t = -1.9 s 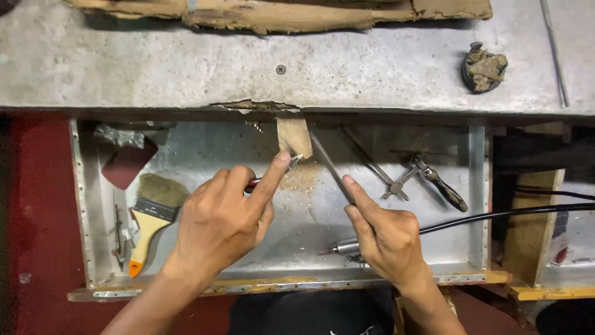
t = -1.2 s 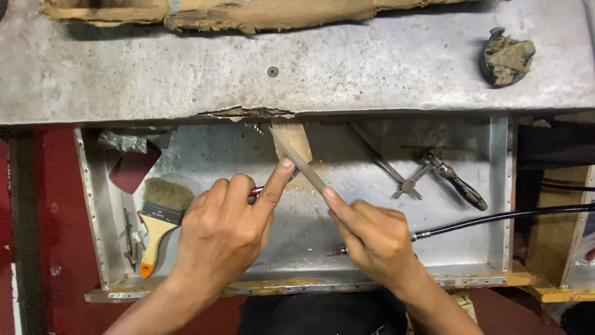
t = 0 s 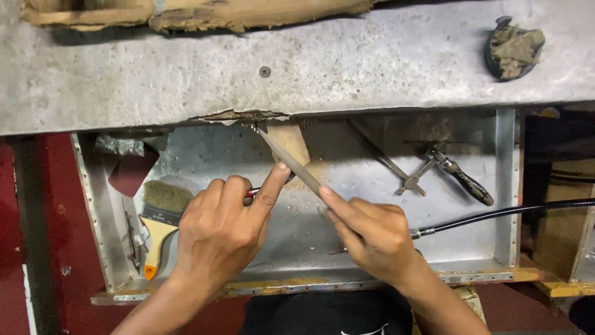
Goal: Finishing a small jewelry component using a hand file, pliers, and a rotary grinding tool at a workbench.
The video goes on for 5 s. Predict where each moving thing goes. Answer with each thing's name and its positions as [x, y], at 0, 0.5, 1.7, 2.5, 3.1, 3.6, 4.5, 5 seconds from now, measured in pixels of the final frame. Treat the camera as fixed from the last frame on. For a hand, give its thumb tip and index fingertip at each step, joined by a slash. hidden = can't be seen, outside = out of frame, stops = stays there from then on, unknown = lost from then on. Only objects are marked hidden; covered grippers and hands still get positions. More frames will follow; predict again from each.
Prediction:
metal hand file: [305, 176] [335, 198] [324, 192] [324, 187] [323, 194] [324, 189] [380, 187] [371, 180]
dark-handled pliers: [262, 191] [266, 187] [264, 188] [264, 187] [264, 190] [274, 193] [296, 246] [299, 238]
left hand: [252, 189]/[283, 163] [249, 187]/[287, 163] [255, 187]/[286, 164] [254, 186]/[285, 164] [255, 189]/[285, 164] [277, 212]/[279, 167] [274, 273]/[303, 232] [275, 264]/[303, 224]
right hand: [331, 207]/[327, 189] [351, 226]/[352, 205] [342, 220]/[340, 199] [346, 218]/[344, 196] [344, 223]/[341, 205] [340, 219]/[338, 192] [347, 230]/[343, 223] [346, 222]/[340, 217]

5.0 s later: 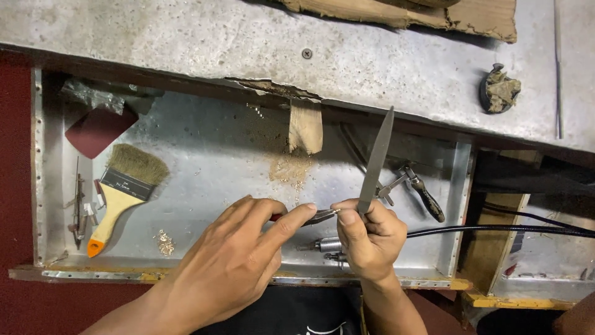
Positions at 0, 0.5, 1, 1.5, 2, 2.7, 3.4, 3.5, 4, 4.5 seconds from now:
metal hand file: [372, 177] [323, 178] [320, 183] [323, 192] [318, 176] [316, 186] [340, 176] [338, 183] [323, 180] [324, 187]
dark-handled pliers: [302, 220] [282, 168] [286, 169] [287, 168] [289, 166] [292, 166] [263, 170] [266, 170] [272, 169] [275, 170]
small gold jewelry piece: [337, 210] [302, 149] [306, 147] [306, 150] [307, 150] [310, 147] [309, 147] [309, 150] hidden hidden
left hand: [271, 244]/[311, 206] [274, 197]/[291, 146] [273, 192]/[300, 144] [276, 195]/[301, 144] [284, 196]/[299, 147] [282, 198]/[301, 148] [258, 198]/[298, 146] [258, 191]/[298, 144] [256, 179]/[305, 145] [262, 173]/[307, 144]
right hand: [345, 212]/[336, 208] [323, 220]/[334, 188] [319, 217]/[328, 188] [323, 223]/[327, 195] [317, 212]/[326, 183] [311, 222]/[322, 193] [344, 210]/[347, 183] [344, 214]/[356, 181] [331, 219]/[334, 191] [332, 221]/[335, 195]

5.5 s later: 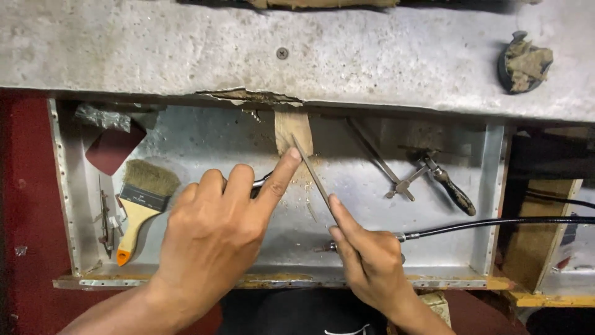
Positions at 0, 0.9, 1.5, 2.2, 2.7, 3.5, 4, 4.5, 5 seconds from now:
metal hand file: [323, 192] [324, 192] [328, 190] [323, 182] [325, 184] [340, 186] [330, 190] [339, 188] [318, 171]
left hand: [246, 189]/[294, 151] [247, 187]/[297, 149] [250, 187]/[296, 151] [250, 183]/[300, 149] [244, 184]/[299, 148] [269, 202]/[279, 149] [252, 192]/[283, 144] [247, 190]/[284, 145] [256, 195]/[285, 142]
right hand: [336, 232]/[337, 202] [337, 230]/[339, 200] [342, 228]/[342, 199] [335, 218]/[337, 190] [339, 221]/[339, 193] [346, 224]/[349, 205] [346, 229]/[341, 196] [356, 216]/[348, 187] [328, 212]/[328, 180]

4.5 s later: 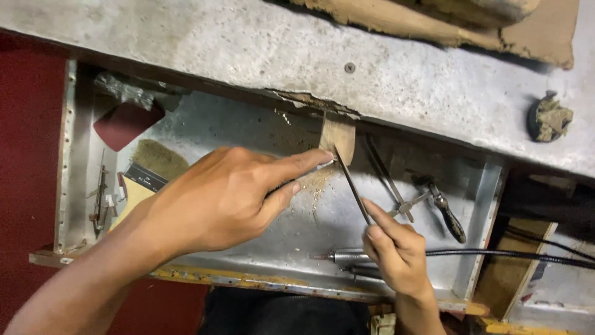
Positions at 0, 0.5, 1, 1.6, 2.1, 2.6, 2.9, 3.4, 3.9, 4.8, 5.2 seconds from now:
metal hand file: [359, 201] [343, 182] [340, 199] [344, 200] [368, 176] [392, 202] [372, 205] [358, 206] [348, 189] [355, 206] [358, 205]
dark-handled pliers: [297, 178] [302, 184] [308, 185] [302, 185] [329, 247] [332, 276] [316, 260] [305, 181] [306, 184] [311, 186] [313, 184]
small gold jewelry piece: [335, 159] [335, 159] [335, 160] [336, 157] [353, 207] [370, 255] [363, 222] [351, 167] hidden hidden hidden
left hand: [290, 190]/[329, 152] [297, 196]/[332, 150] [300, 200]/[332, 150] [301, 195]/[331, 148] [334, 261]/[360, 220] [326, 291]/[366, 254] [315, 262]/[353, 228] [277, 187]/[345, 161] [291, 189]/[338, 162] [296, 188]/[345, 160] [299, 187]/[347, 162]
right hand: [371, 230]/[368, 201] [348, 222]/[351, 192] [337, 240]/[346, 212] [343, 242]/[350, 213] [357, 224]/[362, 197] [373, 256]/[365, 248] [362, 239]/[374, 212] [370, 245]/[371, 217] [357, 228]/[363, 203] [363, 244]/[371, 222] [368, 242]/[372, 219]

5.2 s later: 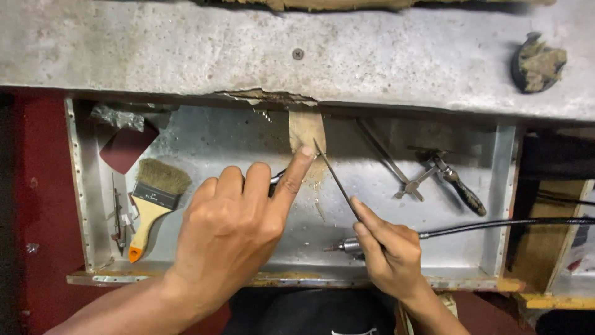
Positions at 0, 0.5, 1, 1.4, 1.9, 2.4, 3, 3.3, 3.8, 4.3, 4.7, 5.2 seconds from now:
metal hand file: [343, 191] [329, 181] [343, 191] [342, 179] [338, 182] [325, 180] [331, 184] [336, 165] [323, 194] [327, 166] [343, 157] [410, 143]
dark-handled pliers: [277, 178] [274, 179] [276, 175] [277, 178] [263, 180] [271, 183] [266, 181] [268, 180] [271, 186] [265, 183] [264, 173] [303, 261]
small gold jewelry piece: hidden hidden [316, 154] [308, 147] [297, 148] [296, 149] [297, 145] [299, 149] [296, 147] [295, 148] [300, 148] [344, 232]
left hand: [262, 183]/[309, 149] [260, 186]/[304, 147] [255, 175]/[309, 149] [283, 191]/[295, 145] [266, 193]/[294, 144] [277, 194]/[287, 145] [273, 192]/[289, 138] [275, 189]/[295, 138] [275, 197]/[288, 146] [269, 193]/[290, 140] [264, 184]/[300, 142] [309, 275]/[341, 227]
right hand: [359, 226]/[359, 203] [345, 216]/[344, 190] [363, 227]/[363, 201] [357, 221]/[357, 185] [354, 218]/[349, 185] [332, 223]/[332, 192] [336, 222]/[335, 198] [356, 204]/[347, 170] [323, 238]/[332, 207] [337, 212]/[339, 178] [377, 188]/[355, 157] [383, 194]/[377, 197]

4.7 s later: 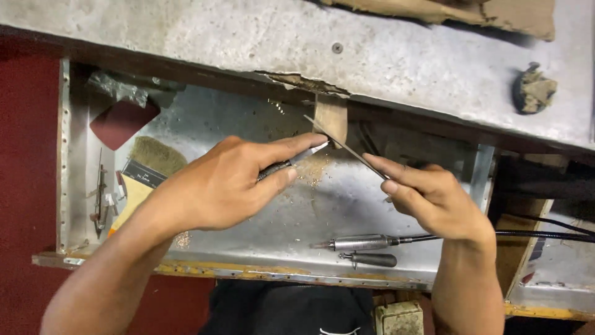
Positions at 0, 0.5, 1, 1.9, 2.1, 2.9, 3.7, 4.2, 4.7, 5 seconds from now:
metal hand file: [359, 157] [425, 149] [385, 206] [396, 218] [381, 217] [378, 217] [403, 208] [409, 196] [346, 185] [340, 194]
dark-handled pliers: [290, 162] [324, 248] [321, 264] [321, 262] [317, 261] [312, 263] [322, 246] [313, 252] [310, 170] [312, 162]
small gold jewelry piece: [329, 141] [364, 224] [361, 243] [354, 261] [345, 258] [338, 262] [350, 246] [356, 235] [333, 151] [330, 146]
left hand: [293, 172]/[326, 136] [330, 262]/[360, 219] [301, 283]/[366, 239] [347, 266]/[338, 240] [341, 263]/[333, 239] [335, 265]/[327, 238] [326, 256]/[340, 221] [310, 261]/[341, 225] [300, 193]/[318, 151] [295, 188]/[321, 145]
right hand: [388, 189]/[370, 158] [395, 194]/[389, 196] [360, 246]/[361, 233] [356, 257]/[357, 251] [350, 259]/[350, 249] [342, 262]/[343, 252] [359, 247]/[359, 241] [362, 236]/[362, 230] [347, 227]/[356, 198] [343, 237]/[350, 209]

